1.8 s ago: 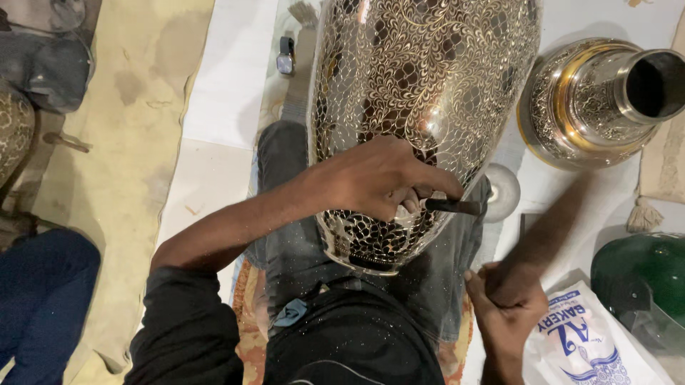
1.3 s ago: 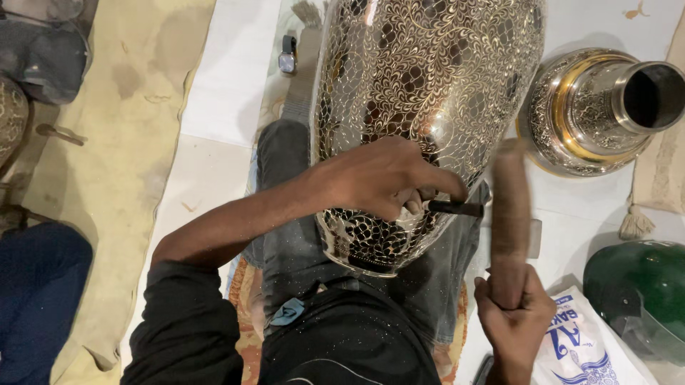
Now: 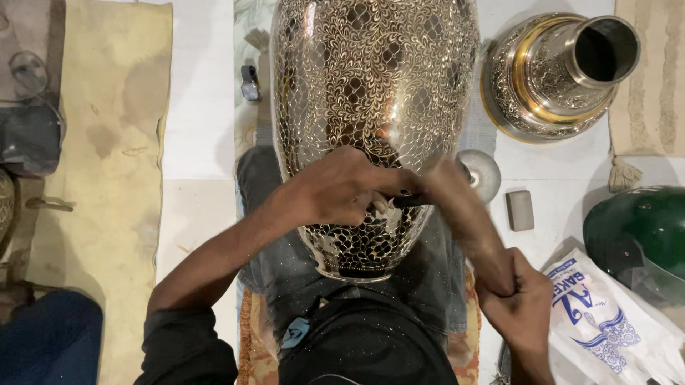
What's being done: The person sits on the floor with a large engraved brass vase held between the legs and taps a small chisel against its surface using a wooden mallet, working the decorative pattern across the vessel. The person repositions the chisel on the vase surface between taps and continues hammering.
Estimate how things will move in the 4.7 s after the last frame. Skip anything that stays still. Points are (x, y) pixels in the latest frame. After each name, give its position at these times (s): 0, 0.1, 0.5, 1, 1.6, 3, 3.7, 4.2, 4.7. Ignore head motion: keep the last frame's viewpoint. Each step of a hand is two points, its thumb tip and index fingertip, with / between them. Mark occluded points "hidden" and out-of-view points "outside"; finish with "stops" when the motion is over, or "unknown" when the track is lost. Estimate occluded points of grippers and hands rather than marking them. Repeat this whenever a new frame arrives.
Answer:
small dark metal chisel: (408, 200) (409, 199) (408, 200) (408, 200) (394, 163) (393, 187) (388, 189) (388, 178) (384, 178)
wooden stick mallet: (471, 225) (532, 223) (524, 227) (469, 224) (481, 220) (478, 173) (418, 160) (419, 157) (402, 136)
left hand: (375, 192)/(426, 190) (372, 196)/(422, 194) (363, 196)/(416, 190) (360, 190)/(416, 190) (378, 181)/(401, 138) (351, 197)/(400, 170) (348, 192)/(393, 176) (349, 188)/(388, 159) (344, 193)/(383, 162)
right hand: (476, 275)/(489, 272) (476, 275)/(487, 274) (475, 283)/(481, 269) (465, 281)/(476, 277) (433, 283)/(444, 276) (456, 235)/(469, 220) (456, 234)/(468, 220) (427, 236)/(442, 223) (469, 217)/(471, 196)

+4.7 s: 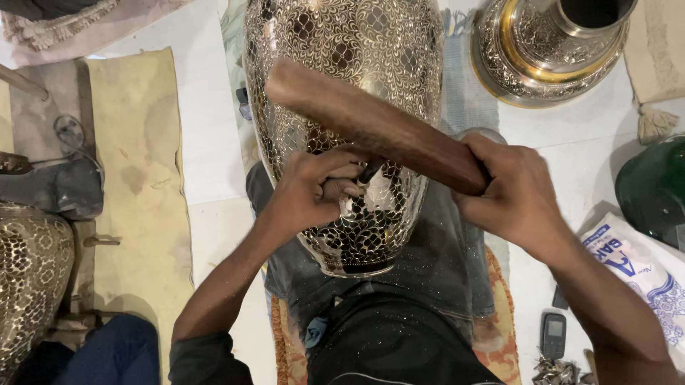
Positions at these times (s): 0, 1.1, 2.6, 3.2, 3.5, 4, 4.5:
small dark metal chisel: (370, 171) (374, 169) (375, 166) (323, 151) (348, 167) (355, 185) (350, 185)
wooden stick mallet: (380, 126) (420, 91) (411, 95) (493, 136) (480, 196) (406, 145) (302, 97)
left hand: (335, 192)/(365, 156) (335, 192)/(370, 151) (336, 187)/(373, 148) (340, 171)/(328, 136) (355, 182)/(349, 152) (346, 204)/(349, 167) (347, 192)/(344, 169)
right hand: (462, 197)/(461, 174) (461, 194)/(475, 177) (458, 191)/(459, 167) (439, 193)/(455, 188) (447, 242)/(460, 232) (466, 223)/(469, 182) (465, 210)/(457, 159)

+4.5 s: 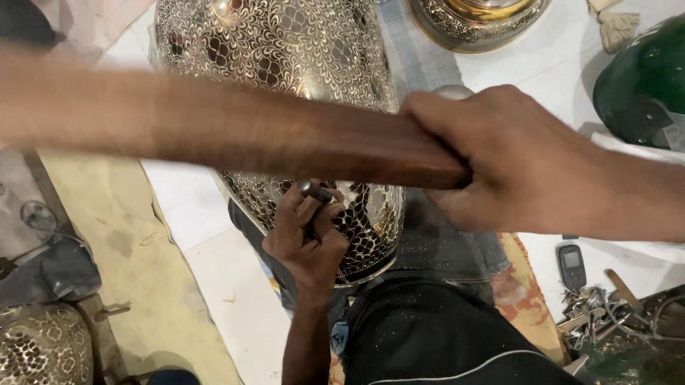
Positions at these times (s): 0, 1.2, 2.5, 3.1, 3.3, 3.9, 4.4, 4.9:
wooden stick mallet: (230, 126) (211, 165) (287, 174) (211, 96) (277, 164) (206, 119) (286, 161) (270, 153)
left hand: (320, 201)/(307, 180) (315, 205)/(317, 189) (320, 198)/(315, 193) (320, 198)/(309, 176) (322, 196)/(312, 193) (318, 195)/(312, 173) (325, 192)/(323, 193) (320, 191)/(323, 181)
right hand: (439, 191)/(415, 140) (409, 176)/(384, 139) (405, 170)/(380, 140) (373, 167)/(352, 125) (400, 163)/(378, 129) (400, 164)/(387, 129) (410, 160)/(394, 135) (411, 164)/(393, 132)

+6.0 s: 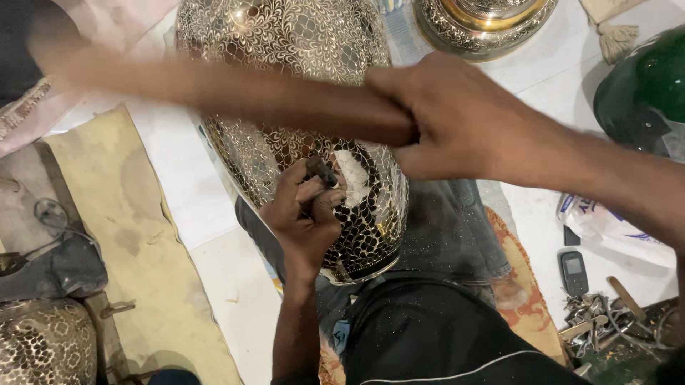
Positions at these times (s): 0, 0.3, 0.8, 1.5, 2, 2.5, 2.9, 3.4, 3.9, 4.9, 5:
small dark metal chisel: (325, 174) (328, 176) (328, 172) (332, 168) (332, 167) (333, 167) (334, 165) (336, 166) (337, 164) (341, 168) (344, 164)
wooden stick mallet: (238, 94) (277, 145) (250, 115) (275, 126) (263, 105) (293, 53) (291, 108) (295, 96) (333, 59) (325, 132) (362, 57)
left hand: (322, 186)/(312, 159) (318, 186)/(320, 165) (322, 191)/(323, 156) (323, 185)/(321, 152) (324, 186)/(323, 153) (322, 184)/(326, 152) (323, 187)/(332, 150) stops
right hand: (403, 150)/(385, 114) (407, 152)/(384, 120) (402, 145)/(390, 109) (410, 144)/(397, 118) (413, 147)/(404, 117) (420, 147)/(414, 128) (427, 149)/(421, 121) (430, 155)/(421, 129) (432, 150)/(429, 119) (434, 162)/(430, 132) (431, 152)/(433, 129)

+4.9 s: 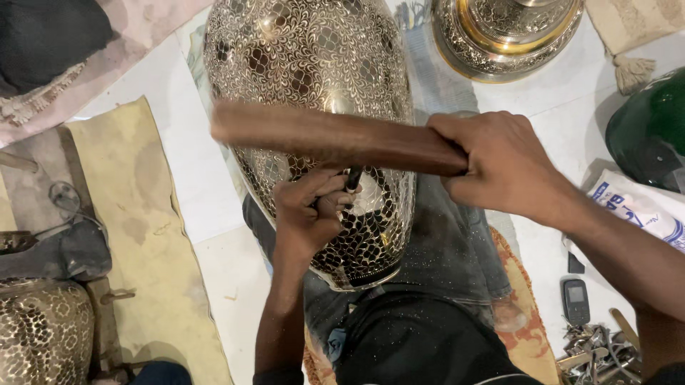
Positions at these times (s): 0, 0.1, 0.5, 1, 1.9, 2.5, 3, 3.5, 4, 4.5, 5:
small dark metal chisel: (353, 176) (356, 172) (356, 172) (331, 170) (351, 187) (298, 191) (311, 195) (319, 191) stops
wooden stick mallet: (340, 139) (384, 70) (361, 97) (384, 105) (400, 167) (481, 196) (341, 144) (317, 149) (308, 174) (271, 174) (213, 170)
left hand: (332, 193)/(350, 161) (330, 192)/(345, 159) (334, 185)/(349, 154) (332, 182)/(330, 145) (327, 195)/(338, 171) (324, 196)/(296, 177) (333, 198)/(308, 182) (331, 193)/(315, 181) (328, 192)/(316, 181) stops
right hand: (446, 178)/(444, 148) (445, 168)/(448, 146) (453, 176)/(447, 147) (439, 192)/(436, 164) (492, 213)/(500, 187) (453, 247)/(465, 237) (430, 205)/(425, 175) (457, 175)/(410, 126) (425, 171)/(394, 133) (381, 181)/(359, 136) (370, 178)/(351, 134)

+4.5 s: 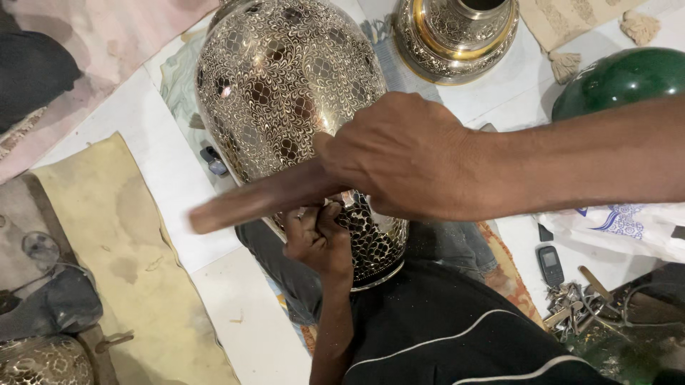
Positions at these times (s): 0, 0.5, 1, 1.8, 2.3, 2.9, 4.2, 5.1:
small dark metal chisel: (317, 206) (316, 204) (319, 203) (315, 208) (319, 209) (322, 210) (322, 205) (217, 237)
wooden stick mallet: (278, 192) (226, 196) (258, 192) (297, 175) (286, 206) (212, 209) (192, 178) (446, 71)
left hand: (323, 200)/(317, 195) (322, 213)/(315, 196) (321, 208)/(315, 196) (329, 208)/(319, 205) (322, 207)/(316, 198) (324, 217)/(318, 204) (322, 217)/(314, 193) (230, 225)/(196, 223)
right hand: (378, 185)/(353, 148) (369, 184)/(347, 148) (380, 177)/(359, 151) (400, 178)/(371, 143) (382, 200)/(352, 157) (370, 197)/(342, 163) (361, 185)/(342, 157) (411, 148)/(426, 135)

